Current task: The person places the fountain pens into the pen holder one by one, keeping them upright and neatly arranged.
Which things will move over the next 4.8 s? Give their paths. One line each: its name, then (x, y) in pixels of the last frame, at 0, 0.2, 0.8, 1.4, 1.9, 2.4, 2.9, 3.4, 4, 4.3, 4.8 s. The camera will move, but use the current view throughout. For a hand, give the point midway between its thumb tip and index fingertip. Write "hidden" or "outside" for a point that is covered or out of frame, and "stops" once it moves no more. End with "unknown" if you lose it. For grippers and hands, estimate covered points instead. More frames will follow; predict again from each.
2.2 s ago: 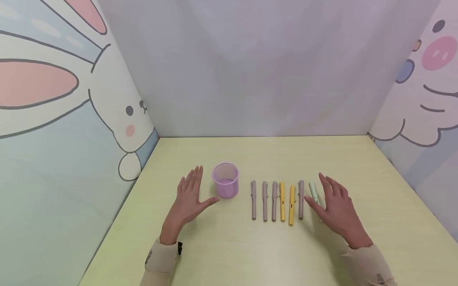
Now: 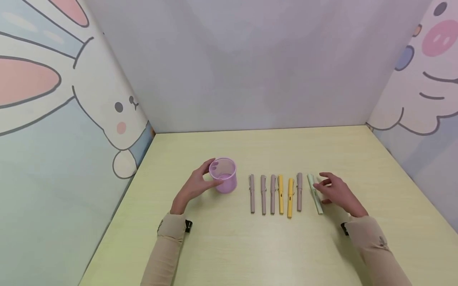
mint green fountain pen: (315, 194) (315, 194) (315, 193) (316, 194) (318, 194) (318, 191) (316, 183) (311, 178) (302, 174) (296, 173) (289, 171)
right hand: (320, 181) (319, 182) (316, 183) (316, 183) (318, 183) (320, 177) (321, 169) (317, 164) (308, 160) (303, 160) (296, 157)

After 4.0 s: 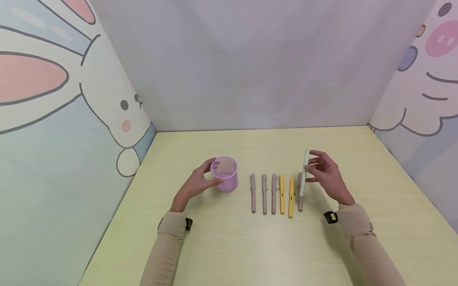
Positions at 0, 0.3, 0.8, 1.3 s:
mint green fountain pen: (304, 173) (299, 172) (292, 169) (281, 168)
right hand: (309, 160) (305, 160) (297, 157) (286, 155)

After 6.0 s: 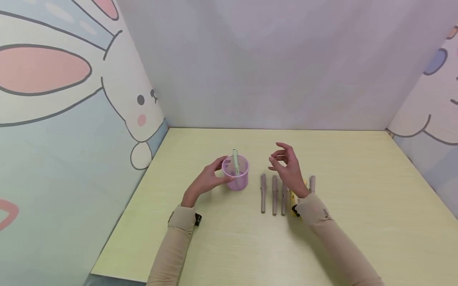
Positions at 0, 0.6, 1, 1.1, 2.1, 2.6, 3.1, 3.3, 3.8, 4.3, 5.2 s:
grayish purple fountain pen: (312, 186) (312, 186) (312, 186) (312, 186) (312, 186) (312, 186) (312, 186) (312, 186) (314, 195) stops

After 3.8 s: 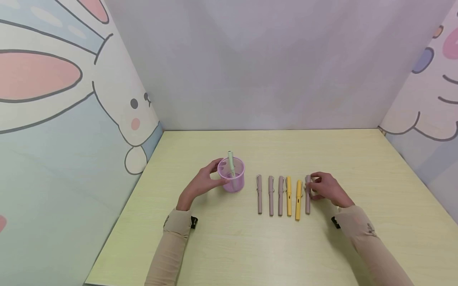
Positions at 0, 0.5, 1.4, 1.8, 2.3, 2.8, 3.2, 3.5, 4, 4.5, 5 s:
grayish purple fountain pen: (308, 195) (308, 194) (310, 196) (310, 195) (308, 189) (305, 183) (300, 179) (297, 176) (291, 172) (284, 168) (279, 166)
right hand: (311, 183) (309, 183) (311, 184) (313, 181) (312, 175) (308, 168) (304, 163) (301, 161) (297, 158) (291, 155) (285, 152)

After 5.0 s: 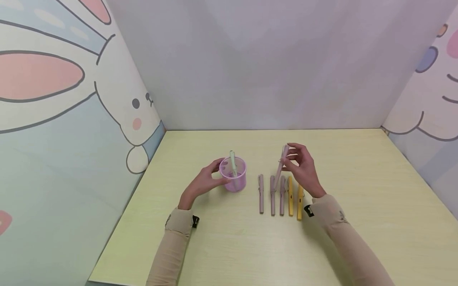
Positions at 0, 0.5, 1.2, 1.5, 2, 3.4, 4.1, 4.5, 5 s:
grayish purple fountain pen: (281, 167) (275, 166) (269, 162) (266, 160) (261, 159) (249, 155) (231, 167) stops
right hand: (287, 152) (283, 151) (277, 148) (273, 146) (268, 145) (256, 142) (262, 147) (274, 153) (286, 157)

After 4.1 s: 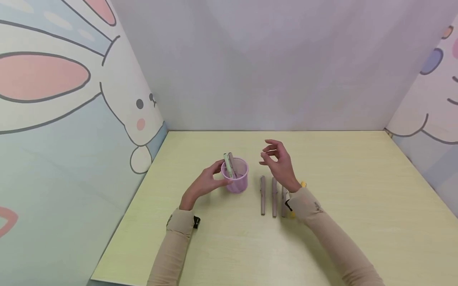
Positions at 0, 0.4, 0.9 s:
right hand: (265, 148) (276, 154) (289, 158)

